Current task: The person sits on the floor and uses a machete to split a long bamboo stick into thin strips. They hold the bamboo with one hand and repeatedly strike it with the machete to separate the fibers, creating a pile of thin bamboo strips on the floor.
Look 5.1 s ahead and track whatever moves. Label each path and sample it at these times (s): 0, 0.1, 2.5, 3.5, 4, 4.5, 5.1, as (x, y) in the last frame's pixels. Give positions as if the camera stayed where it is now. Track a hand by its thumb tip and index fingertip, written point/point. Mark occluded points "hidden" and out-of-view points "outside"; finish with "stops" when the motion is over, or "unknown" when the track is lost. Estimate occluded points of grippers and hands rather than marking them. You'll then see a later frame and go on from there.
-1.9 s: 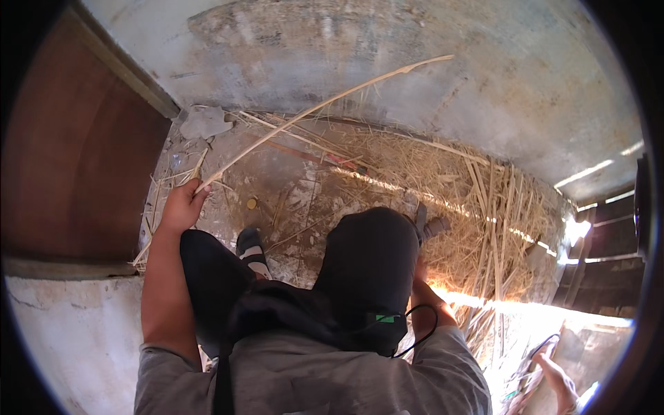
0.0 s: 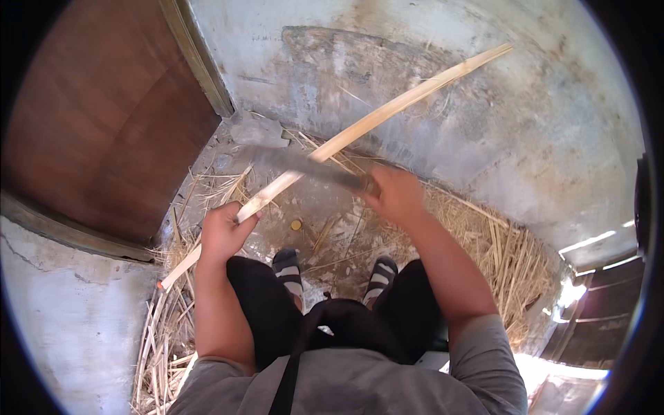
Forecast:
long bamboo strip: (320, 155) (319, 158) (283, 225) (293, 231) (286, 224) (262, 229) (259, 224)
machete: (309, 168) (315, 155) (364, 132) (297, 227) (330, 194) (345, 178) (328, 191)
left hand: (255, 223)/(239, 234) (252, 218)/(237, 228) (210, 321)/(203, 333) (219, 318)/(210, 328) (213, 318)/(203, 326) (206, 319)/(201, 327) (200, 328)/(197, 334)
right hand: (370, 202)/(377, 184) (372, 188)/(379, 171) (388, 192)/(389, 180) (359, 228)/(353, 211) (369, 221)/(366, 203) (368, 214)/(370, 193) (358, 220)/(359, 202)

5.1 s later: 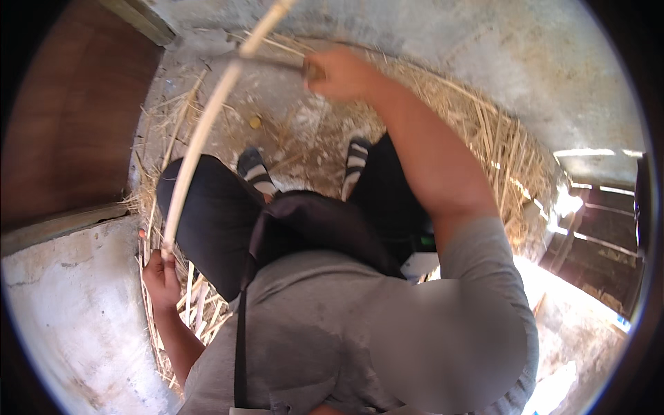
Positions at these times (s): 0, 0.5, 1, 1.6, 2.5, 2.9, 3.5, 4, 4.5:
long bamboo strip: (205, 122) (217, 115) (232, 105) (238, 118) (225, 107) (224, 107) (225, 111) (221, 117) (218, 113)
machete: (268, 63) (254, 69) (240, 86) (296, 36) (276, 22) (279, 13) (229, 123) (266, 51) (251, 58)
left hand: (166, 253)/(167, 262) (177, 256)/(170, 251) (181, 237)/(182, 253) (179, 236)/(175, 248) (177, 232)/(178, 246) (179, 232)/(177, 244) stops
right hand: (308, 87)/(308, 68) (314, 88)/(314, 69) (304, 89)/(301, 72) (317, 69)/(323, 59) (316, 68)/(316, 53) (311, 66)/(312, 55) (300, 103)/(294, 89) (304, 78)/(303, 63) (304, 89)/(304, 79)

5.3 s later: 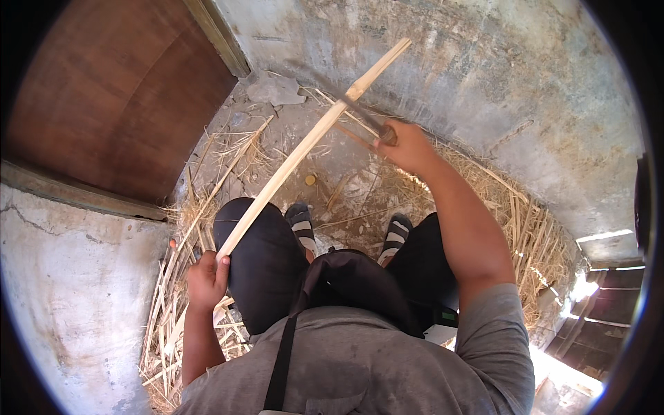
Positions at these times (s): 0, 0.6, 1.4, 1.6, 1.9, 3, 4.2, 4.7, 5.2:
long bamboo strip: (290, 163) (287, 163) (289, 179) (288, 175) (289, 176) (286, 190) (281, 184) stops
machete: (348, 103) (295, 180) (305, 167) (314, 142) (327, 137) (322, 166) (346, 132) (339, 122) (320, 165)
left hand: (225, 258)/(217, 264) (221, 260)/(214, 268) (223, 267)/(212, 266) (223, 266)/(214, 265) (222, 266)/(215, 265) (215, 276)/(209, 272) (215, 279)/(209, 285) stops
right hand: (375, 151)/(376, 138) (362, 171)/(359, 153) (367, 174)/(366, 163) (363, 172)/(362, 159) (369, 166)/(368, 155) (365, 171)/(364, 159) (366, 164)/(369, 158) (377, 156)/(376, 148) (367, 167)/(365, 158)

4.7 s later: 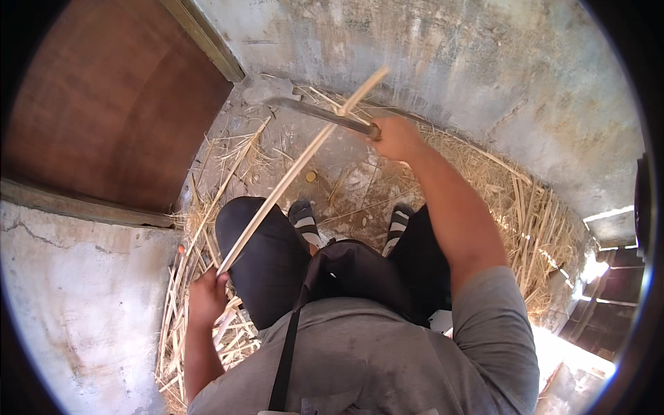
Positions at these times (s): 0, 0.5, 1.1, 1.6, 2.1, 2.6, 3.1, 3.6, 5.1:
long bamboo strip: (284, 183) (282, 184) (286, 187) (283, 181) (282, 183) (288, 187) (288, 198) (268, 187) (279, 184)
machete: (330, 117) (315, 161) (284, 200) (323, 116) (290, 177) (336, 118) (393, 81) (373, 86) (315, 122)
left hand: (224, 272)/(216, 282) (222, 276)/(217, 285) (219, 282)/(214, 289) (223, 279)/(221, 288) (226, 277)/(222, 286) (226, 277)/(223, 289) (219, 283)/(216, 292) (219, 292)/(219, 302) (227, 282)/(227, 297)
right hand: (370, 148)/(368, 139) (361, 159)/(359, 151) (351, 169)/(348, 162) (378, 139)/(379, 127) (355, 161)/(352, 150) (372, 152)/(366, 140) (408, 125)/(413, 119) (391, 120)/(394, 110) (364, 147)/(361, 137)

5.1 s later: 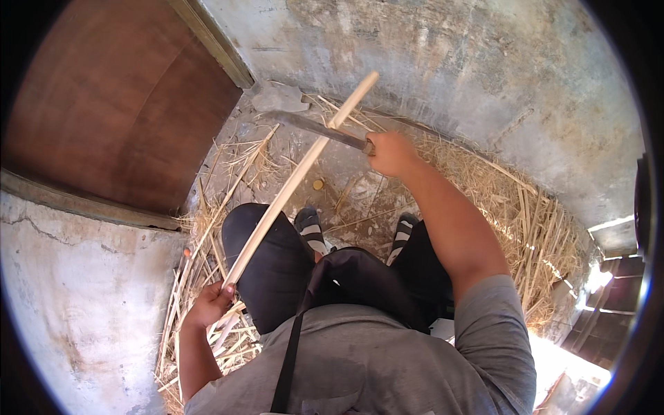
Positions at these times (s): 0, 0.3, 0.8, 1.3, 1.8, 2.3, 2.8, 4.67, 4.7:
machete: (324, 131) (289, 202) (290, 199) (292, 194) (375, 85) (332, 135) (298, 172) (345, 135) (357, 134)
right hand: (371, 156)/(369, 146) (356, 175)/(352, 166) (360, 179)/(351, 171) (352, 173)/(350, 165) (401, 131)/(403, 119) (370, 153)/(368, 140) (359, 175)/(353, 160) (372, 165)/(371, 151) (379, 161)/(378, 148)

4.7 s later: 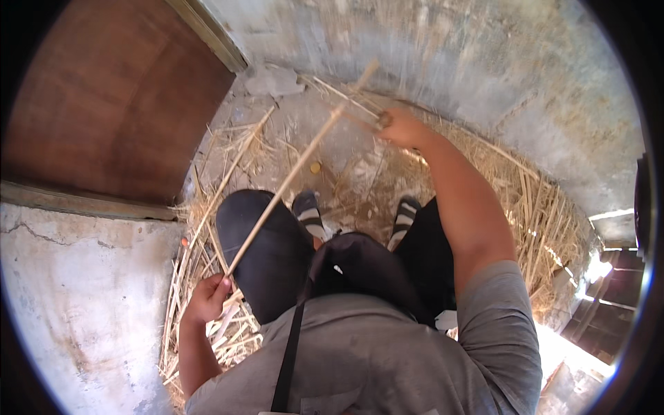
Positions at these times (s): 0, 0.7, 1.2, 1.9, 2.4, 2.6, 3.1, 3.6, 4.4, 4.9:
long bamboo strip: (285, 184) (294, 184) (295, 180) (295, 188) (300, 183) (298, 179) (298, 170) (292, 168) (288, 163) (281, 163)
machete: (355, 115) (325, 125) (307, 148) (373, 99) (387, 85) (312, 133) (441, 62) (371, 44) (288, 147) (287, 168)
left hand: (228, 280)/(229, 294) (234, 285)/(229, 294) (238, 284)/(231, 293) (230, 283)/(225, 293) (233, 281)/(229, 289) (235, 283)/(227, 292) (233, 285)/(225, 292) (239, 287)/(226, 287) (236, 286)/(225, 284) (232, 285)/(229, 296)
right hand: (378, 142)/(377, 130) (377, 148)/(370, 134) (371, 153)/(364, 139) (394, 133)/(394, 121) (400, 123)/(398, 112) (379, 143)/(372, 125) (425, 99)/(429, 101) (389, 101)/(396, 96) (357, 150)/(352, 134) (356, 163)/(350, 145)

